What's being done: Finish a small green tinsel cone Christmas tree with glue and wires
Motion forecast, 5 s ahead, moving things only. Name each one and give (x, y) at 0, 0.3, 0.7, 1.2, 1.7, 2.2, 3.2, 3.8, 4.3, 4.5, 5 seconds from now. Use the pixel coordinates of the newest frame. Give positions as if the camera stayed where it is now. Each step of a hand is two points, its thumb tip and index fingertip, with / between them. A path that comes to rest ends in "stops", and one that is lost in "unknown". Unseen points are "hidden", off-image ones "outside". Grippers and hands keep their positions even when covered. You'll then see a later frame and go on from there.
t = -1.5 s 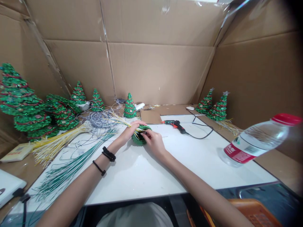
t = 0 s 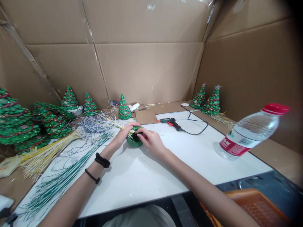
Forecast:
right hand: (139, 135)/(136, 134) (138, 135)/(135, 135) (140, 135)/(135, 135) (138, 137)/(135, 136) (135, 138)/(139, 137) (145, 138)/(136, 139) (149, 141)/(137, 138) (149, 141)/(136, 138) (144, 138)/(136, 137) (142, 138)/(135, 137) (138, 138)/(137, 141)

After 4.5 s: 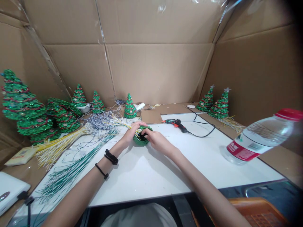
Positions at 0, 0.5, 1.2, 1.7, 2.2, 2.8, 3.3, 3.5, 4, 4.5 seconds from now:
right hand: (147, 137)/(141, 135) (143, 137)/(142, 139) (141, 138)/(142, 138) (145, 138)/(144, 135) (147, 140)/(146, 137) (147, 139)/(146, 138) (147, 136)/(146, 136) (147, 137)/(146, 137) stops

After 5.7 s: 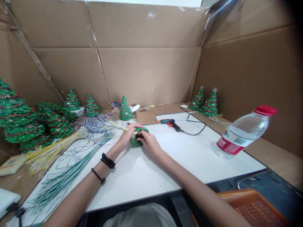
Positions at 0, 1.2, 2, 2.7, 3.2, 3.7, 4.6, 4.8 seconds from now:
right hand: (139, 138)/(138, 139) (146, 134)/(148, 138) (142, 137)/(140, 138) (140, 138)/(137, 139) (141, 139)/(138, 139) (144, 137)/(143, 137) (140, 138)/(139, 138) (141, 137)/(138, 138)

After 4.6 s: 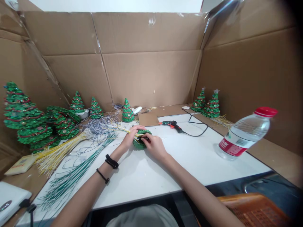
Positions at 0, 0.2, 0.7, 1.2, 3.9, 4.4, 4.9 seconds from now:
small green tinsel tree with yellow wires at its base: (140, 140) (140, 140) (140, 140) (141, 139) hidden (137, 142) (137, 149)
right hand: (143, 139)/(141, 139) (143, 138)/(141, 139) (143, 138)/(141, 138) (147, 137)/(147, 140) (145, 145)/(146, 145) (148, 135)/(149, 135) (145, 136)/(146, 136)

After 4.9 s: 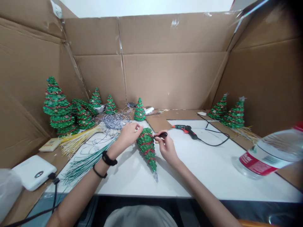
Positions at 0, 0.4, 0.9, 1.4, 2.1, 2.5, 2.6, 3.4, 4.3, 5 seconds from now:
small green tinsel tree with yellow wires at its base: (147, 148) (146, 149) (146, 148) (146, 148) (153, 142) (153, 143) (153, 144) (151, 141) stops
black thread snips: (161, 136) (160, 135) (160, 134) (168, 125) (163, 136) stops
wooden-handled awl: hidden hidden (161, 142) (161, 142) hidden hidden hidden (169, 136) (167, 147) (170, 142)
left hand: (142, 127)/(140, 132) (147, 129)/(145, 132) (146, 128)/(143, 132) (146, 129)/(143, 134) (144, 133)/(142, 136) (145, 137)/(143, 142) (144, 139)/(142, 143) (146, 137)/(145, 139) (146, 139)/(146, 142) (151, 140)/(146, 144)
right hand: (157, 136)/(157, 136) (153, 135)/(157, 137) (155, 137)/(156, 139) (163, 123)/(165, 126) (161, 137)/(160, 136) (162, 142)/(162, 143) (164, 135)/(165, 138) (163, 138)/(165, 135) (159, 144)/(160, 147) (159, 137)/(158, 148)

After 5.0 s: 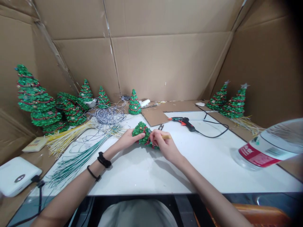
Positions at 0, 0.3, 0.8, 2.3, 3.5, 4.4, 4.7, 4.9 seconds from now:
small green tinsel tree with yellow wires at its base: (144, 135) (142, 134) (142, 133) (150, 139) (149, 141) (150, 141) (148, 139) (148, 136)
wooden-handled awl: (165, 137) (158, 141) (148, 149) (197, 137) hidden hidden (167, 140) (167, 140)
thin pale wire strand: hidden hidden hidden hidden hidden (131, 110) (131, 100) (143, 107)
left hand: (145, 135)/(141, 139) (146, 134)/(142, 137) (145, 133)/(142, 137) (147, 141)/(147, 141) (146, 145)/(148, 142) (146, 144)/(148, 141) (145, 139)/(145, 140) (143, 132)/(138, 133)
right hand: (153, 131)/(152, 143) (150, 139)/(150, 146) (143, 143)/(142, 147) (181, 132)/(180, 137) unknown

